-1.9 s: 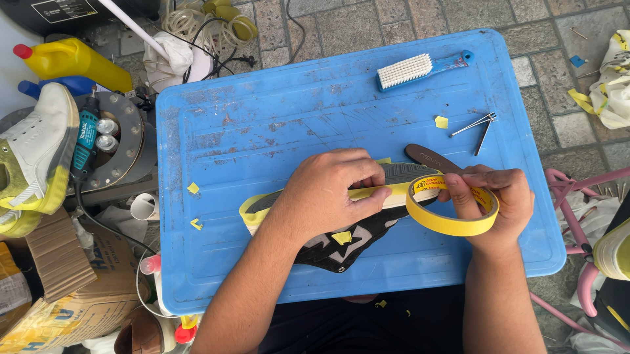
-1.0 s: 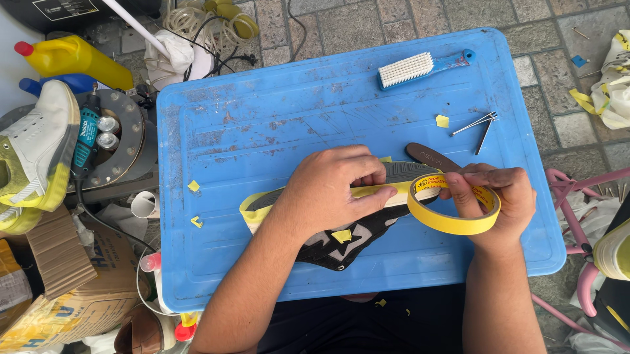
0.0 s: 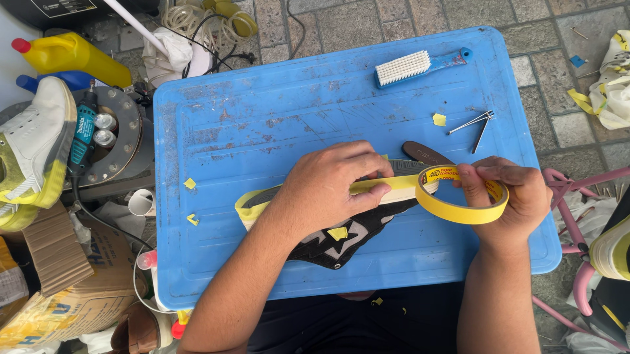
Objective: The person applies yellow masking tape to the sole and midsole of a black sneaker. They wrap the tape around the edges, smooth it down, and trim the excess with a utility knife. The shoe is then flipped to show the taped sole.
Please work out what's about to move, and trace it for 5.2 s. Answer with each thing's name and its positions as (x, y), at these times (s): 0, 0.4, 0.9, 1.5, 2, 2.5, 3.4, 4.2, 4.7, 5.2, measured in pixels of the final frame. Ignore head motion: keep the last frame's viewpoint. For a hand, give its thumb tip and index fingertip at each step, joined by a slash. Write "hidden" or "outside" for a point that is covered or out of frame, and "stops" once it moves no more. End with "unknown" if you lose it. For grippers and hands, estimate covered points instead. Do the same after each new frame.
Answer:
black sneaker with star logo: (341, 215) (345, 220) (346, 224) (333, 230) (329, 236) stops
yellow masking tape roll: (462, 194) (465, 194) (465, 198) (458, 202) (455, 212) (456, 213) (456, 207) (457, 198) stops
utility blade with yellow tape grip: hidden hidden hidden hidden (482, 242) (479, 259) (404, 224) stops
left hand: (387, 191)/(380, 181) (397, 191)/(388, 185) (420, 192)/(437, 163) (409, 197)/(424, 189) (406, 210)/(420, 200) (407, 213)/(421, 201) (396, 200)/(422, 194) (397, 201)/(418, 189) (398, 199)/(420, 187) (398, 205)/(417, 192)
right hand: (464, 168)/(487, 179) (468, 167)/(489, 175) (468, 172)/(490, 179) (465, 218)/(499, 194) (486, 259)/(501, 248) (472, 263)/(483, 251) (400, 231)/(409, 230) (399, 229)/(408, 234) (398, 225)/(408, 230) (395, 229)/(406, 237)

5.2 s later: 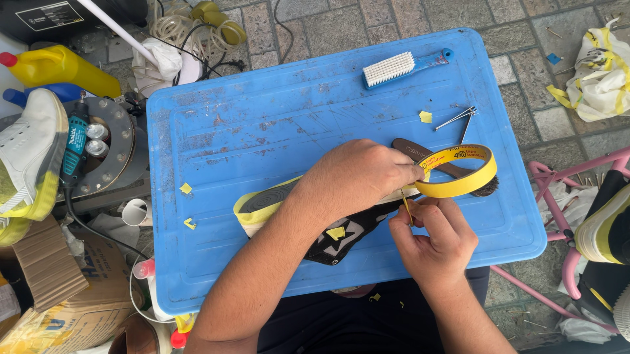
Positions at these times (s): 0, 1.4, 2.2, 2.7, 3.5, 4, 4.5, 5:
black sneaker with star logo: (339, 214) (339, 215) (342, 215) (341, 216) (341, 212) (337, 213) (323, 209) (315, 208)
yellow masking tape roll: (455, 171) (454, 169) (451, 157) (451, 157) (359, 139) (352, 134) stops
utility blade with yellow tape grip: (406, 203) (411, 210) (417, 218) (410, 232) (418, 234) (426, 228) (415, 222) (389, 221)
left hand: (402, 185)/(419, 172) (404, 183)/(423, 171) (419, 182)/(423, 170) (416, 182)/(422, 168) (353, 152)/(350, 141) (398, 186)/(394, 176) (371, 178)/(379, 170) (354, 175)/(367, 150)
right hand: (400, 208)/(411, 213) (404, 207)/(415, 215) (412, 215)/(423, 219) (403, 225)/(411, 227) (409, 229)/(420, 230) (420, 227)/(427, 223) (414, 226)/(417, 217) (381, 183)/(386, 168)

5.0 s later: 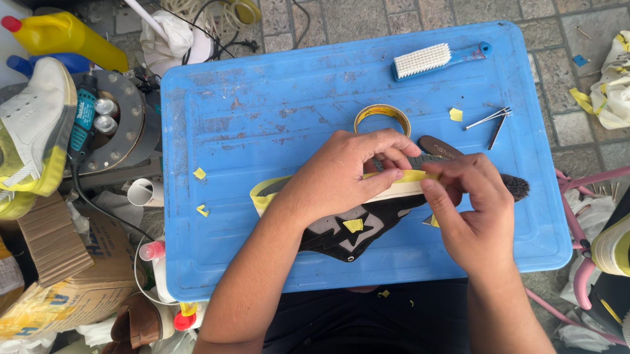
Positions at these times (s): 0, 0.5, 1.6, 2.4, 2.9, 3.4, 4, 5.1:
black sneaker with star logo: (354, 206) (355, 204) (355, 204) (358, 206) (358, 208) (357, 212) (349, 215) (326, 211)
utility blade with yellow tape grip: (432, 221) (432, 221) (432, 221) (432, 221) (432, 221) (432, 221) (432, 221) (427, 237)
left hand: (401, 174)/(417, 150) (401, 178)/(414, 155) (407, 179)/(414, 157) (410, 183)/(416, 161) (411, 188)/(418, 164) (411, 192)/(415, 170) (337, 195)/(336, 174) (310, 194)/(313, 183)
right hand: (425, 184)/(432, 169) (420, 181)/(427, 179) (418, 179)/(429, 177) (417, 183)/(432, 182) (418, 186)/(433, 185) (418, 191)/(450, 184) (416, 194)/(418, 185) (424, 247)/(434, 237)

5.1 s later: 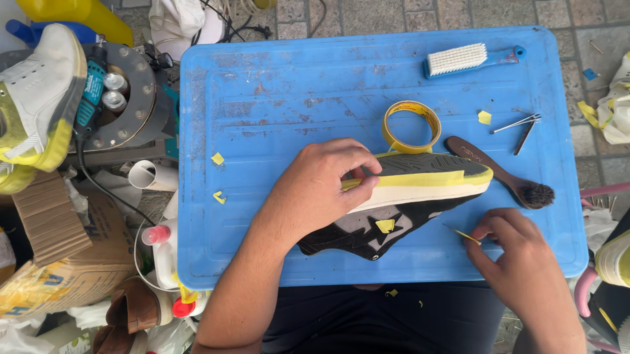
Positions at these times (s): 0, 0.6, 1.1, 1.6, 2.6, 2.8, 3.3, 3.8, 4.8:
utility blade with yellow tape grip: (467, 236) (393, 189) (388, 185) (389, 188) (520, 174) (499, 200) hidden hidden hidden
right hand: (466, 246)/(477, 236) (391, 203)/(409, 208) (386, 197)/(400, 203) (387, 200)/(401, 208) (527, 184)/(540, 186) (502, 206)/(513, 203) (429, 193)/(435, 162) (391, 179)/(396, 170) (391, 184)/(396, 175)

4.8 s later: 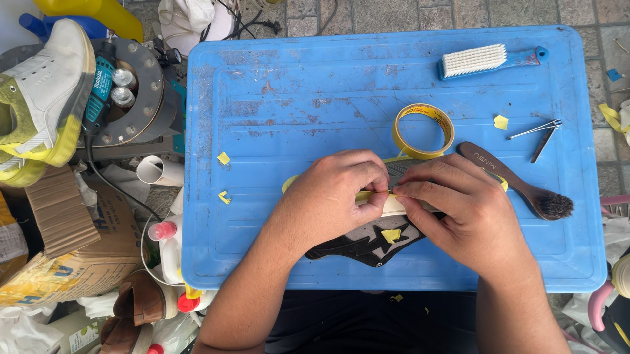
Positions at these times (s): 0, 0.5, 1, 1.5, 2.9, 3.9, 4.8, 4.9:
right hand: (399, 201)/(405, 193) (404, 207)/(409, 197) (412, 205)/(420, 194) (408, 201)/(419, 189) (401, 205)/(419, 193) (405, 206)/(417, 183) (407, 205)/(410, 191) (409, 202)/(412, 188)

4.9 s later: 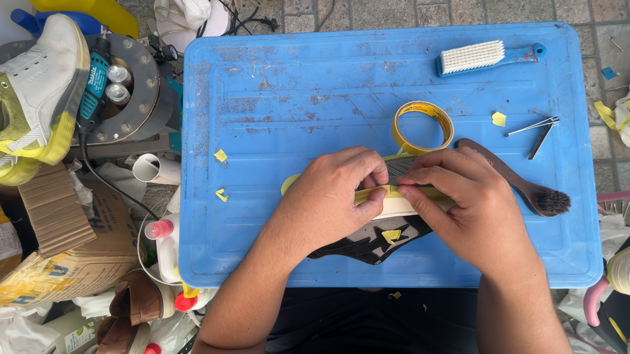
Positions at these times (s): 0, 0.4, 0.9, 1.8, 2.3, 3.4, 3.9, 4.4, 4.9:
black sneaker with star logo: (393, 208) (392, 209) (394, 209) (403, 207) (399, 210) (390, 216) (389, 224) (386, 226) (414, 229)
left hand: (381, 193)/(378, 183) (382, 194)/(377, 186) (382, 199)/(386, 190) (388, 199)/(401, 191) (385, 190)/(382, 179) (375, 190)/(372, 180) (371, 216)/(381, 206) (366, 223)/(374, 211) (380, 230)/(400, 209)
right hand: (403, 193)/(407, 179) (408, 202)/(409, 187) (427, 206)/(425, 190) (442, 204)/(444, 189) (421, 201)/(422, 190) (397, 207)/(389, 194) (397, 213)/(393, 199) (409, 222)/(406, 204) (477, 232)/(472, 204)

